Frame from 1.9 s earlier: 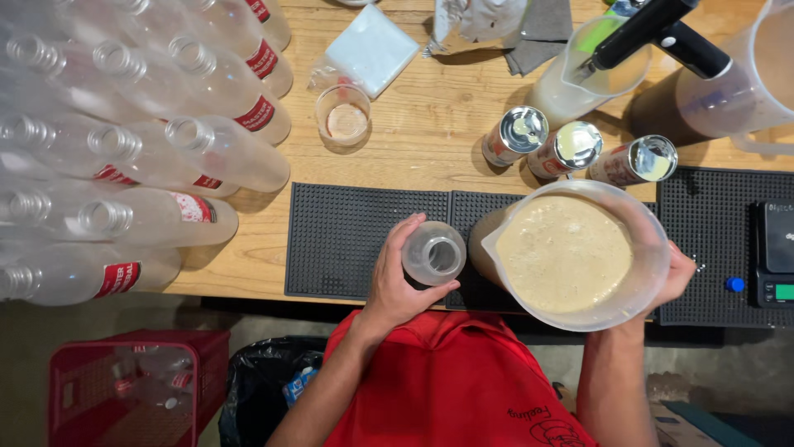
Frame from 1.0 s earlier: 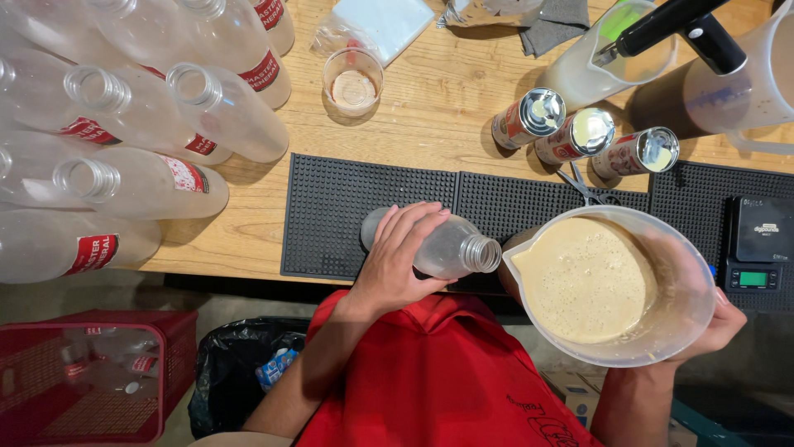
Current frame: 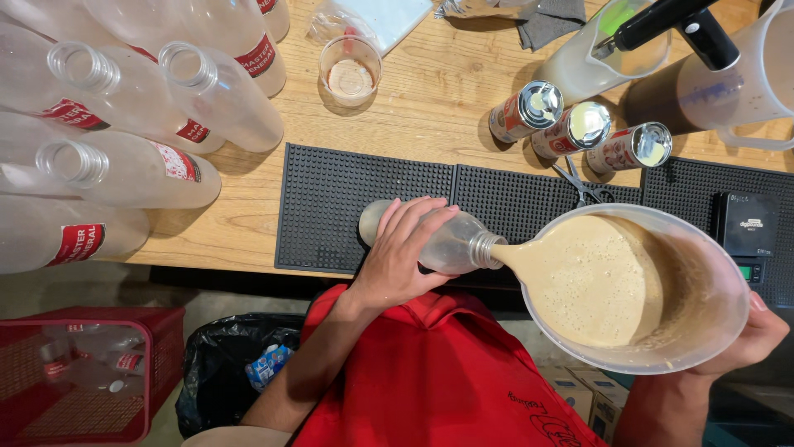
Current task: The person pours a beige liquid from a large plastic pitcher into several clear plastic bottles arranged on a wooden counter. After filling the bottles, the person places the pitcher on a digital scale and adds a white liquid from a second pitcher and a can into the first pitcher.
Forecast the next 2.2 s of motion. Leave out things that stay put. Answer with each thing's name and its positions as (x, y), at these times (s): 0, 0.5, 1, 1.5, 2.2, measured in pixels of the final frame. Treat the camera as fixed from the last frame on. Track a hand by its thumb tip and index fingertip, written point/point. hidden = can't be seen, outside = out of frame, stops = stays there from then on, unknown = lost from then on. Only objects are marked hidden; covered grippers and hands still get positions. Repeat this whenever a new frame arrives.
large clear plastic pitcher: (630, 288) (642, 293) (653, 296) (660, 296) (663, 297)
right hand: (751, 306)/(707, 281) (766, 309)/(742, 321) (788, 318)/(754, 327) outside/(756, 310) (788, 334)/(750, 289)

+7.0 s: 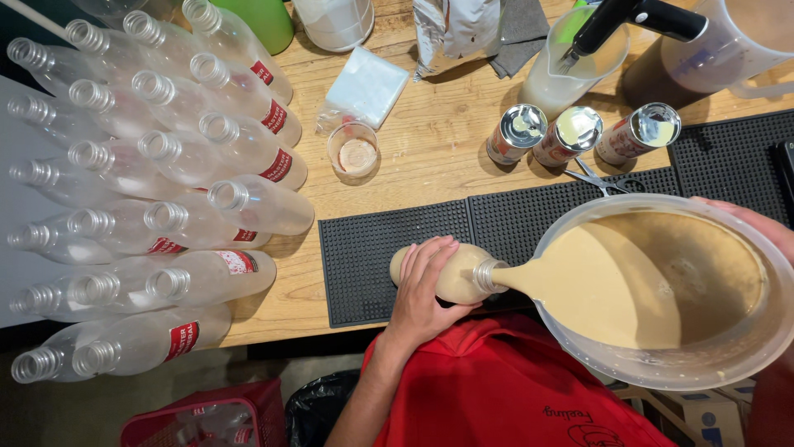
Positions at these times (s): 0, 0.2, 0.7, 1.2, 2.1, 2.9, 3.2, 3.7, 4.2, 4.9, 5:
large clear plastic pitcher: (661, 291) (661, 291) (666, 288) (665, 289) (647, 291) (608, 283) (577, 280) (571, 282) (551, 291) (544, 292) (543, 292)
clear plastic bottle: (448, 272) (447, 274) (446, 274) (447, 275) (446, 275) (436, 277) (406, 278) stops
left hand: (483, 310)/(458, 252) (481, 310)/(456, 255) (482, 311)/(457, 256) (481, 310)/(457, 255) (481, 312)/(455, 255) (462, 315)/(427, 258) (433, 314)/(392, 260) (413, 318)/(377, 261) (368, 303)/(363, 286) stops
right hand: (739, 254)/(712, 213) (745, 252)/(713, 214) (739, 243)/(710, 209) (755, 249)/(718, 211) (779, 264)/(684, 213) (724, 269)/(670, 249) (687, 268)/(674, 294) (690, 269)/(655, 283) (662, 275)/(599, 224) (655, 274)/(594, 217) (651, 273)/(588, 217)

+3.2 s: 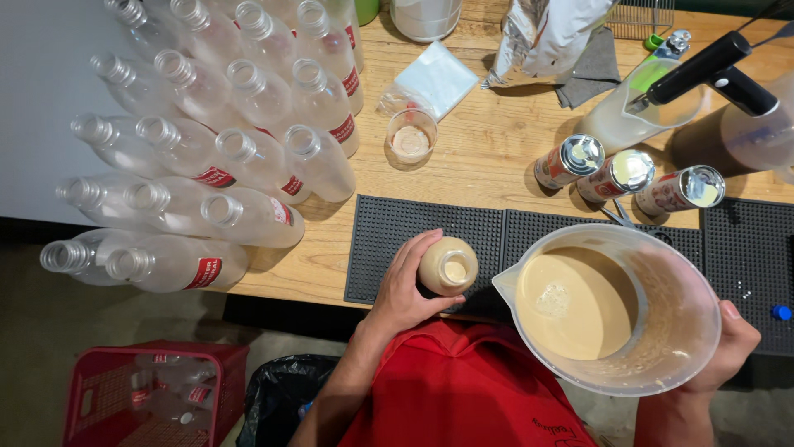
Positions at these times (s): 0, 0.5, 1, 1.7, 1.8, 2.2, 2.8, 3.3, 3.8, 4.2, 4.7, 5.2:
large clear plastic pitcher: (610, 308) (612, 306) (604, 306) (601, 304) (600, 304) (598, 303) (592, 299) (588, 297) (589, 298) (588, 291) (573, 258) (552, 244)
clear plastic bottle: (447, 267) (442, 263) (442, 265) (442, 265) (442, 265) (442, 265) (442, 265) (442, 265) (442, 265) (442, 265) (441, 267) (410, 256)
left hand: (466, 307)/(442, 245) (445, 306)/(422, 244) (394, 284)/(391, 267) (396, 282)/(392, 267) (396, 282)/(392, 267) (396, 283)/(392, 266) (396, 282)/(392, 266) (396, 282)/(393, 266) (397, 282)/(393, 266) (399, 280)/(395, 253) (466, 293)/(456, 251) (427, 270)/(411, 242)
right hand: (726, 318)/(707, 340) (738, 315)/(700, 323) (735, 307)/(665, 253) (736, 303)/(665, 245) (734, 301)/(660, 244) (732, 302)/(666, 244) (720, 293)/(666, 241) (714, 287)/(649, 236) (712, 283)/(656, 243) (711, 299)/(663, 254) (661, 287)/(636, 261) (637, 263)/(606, 219)

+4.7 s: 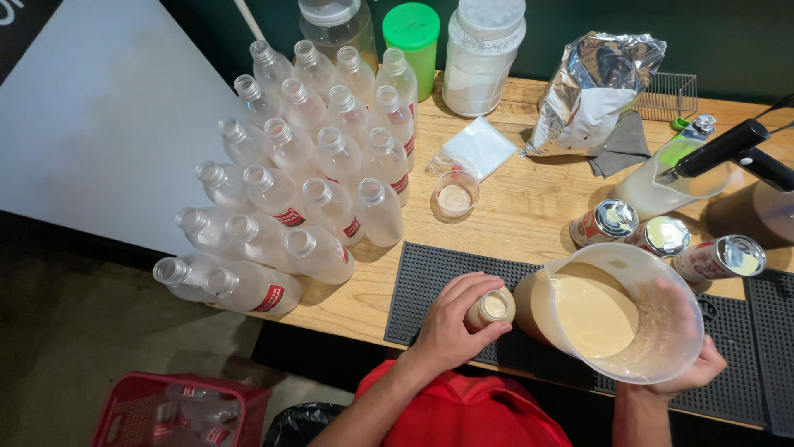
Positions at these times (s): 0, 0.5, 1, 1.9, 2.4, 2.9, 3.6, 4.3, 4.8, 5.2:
large clear plastic pitcher: (614, 310) (593, 294) (593, 293) (592, 291) (593, 293) (595, 294) (690, 356) (685, 366) (685, 361) (683, 359)
clear plastic bottle: (486, 307) (458, 294) (374, 255) stops
clear plastic bottle: (380, 214) (380, 214) (380, 214) (379, 210) (470, 269) (482, 302) (505, 317) stops
left hand: (511, 331)/(503, 291) (476, 305)/(463, 280) (388, 261)/(373, 241) (380, 211)/(380, 174) (484, 281)/(492, 243) (507, 346)/(480, 278) (523, 361)/(516, 296) stops
right hand: (705, 344)/(678, 317) (678, 316)/(645, 273) (679, 316)/(644, 271) (679, 315)/(639, 268) (680, 318)/(643, 267) (690, 318)/(650, 270) outside/(769, 348) outside/(760, 323) outside/(753, 315) outside/(750, 312)

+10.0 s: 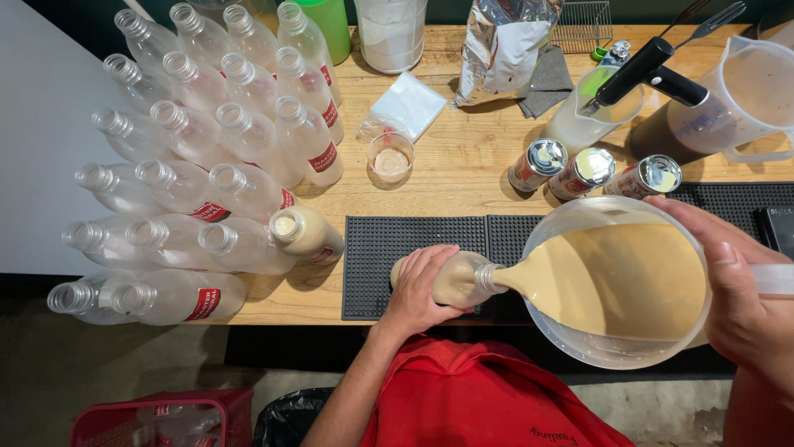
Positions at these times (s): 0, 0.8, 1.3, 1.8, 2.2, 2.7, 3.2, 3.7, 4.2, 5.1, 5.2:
large clear plastic pitcher: (615, 282) (608, 281) (605, 280) (602, 281) (601, 280) (600, 278) (570, 273) (548, 268) (534, 276) (506, 284) (506, 284)
clear plastic bottle: (450, 277) (451, 278) (450, 277) (450, 277) (451, 277) (448, 276) (429, 272) (411, 274) stops
left hand: (475, 317)/(458, 255) (476, 318)/(460, 256) (475, 317)/(459, 256) (475, 317)/(460, 257) (475, 318)/(460, 257) (473, 316)/(455, 256) (447, 312)/(419, 251) (428, 316)/(399, 253) (384, 309)/(377, 279) (379, 301)/(378, 284) (379, 301)/(378, 284)
right hand: (720, 244)/(661, 216) (707, 243)/(652, 216) (703, 242)/(649, 215) (698, 242)/(648, 216) (697, 242)/(646, 216) (702, 239)/(647, 209) (668, 252)/(614, 225) (649, 254)/(591, 215) (623, 262)/(587, 210) (582, 262)/(562, 217) (580, 262)/(562, 217)

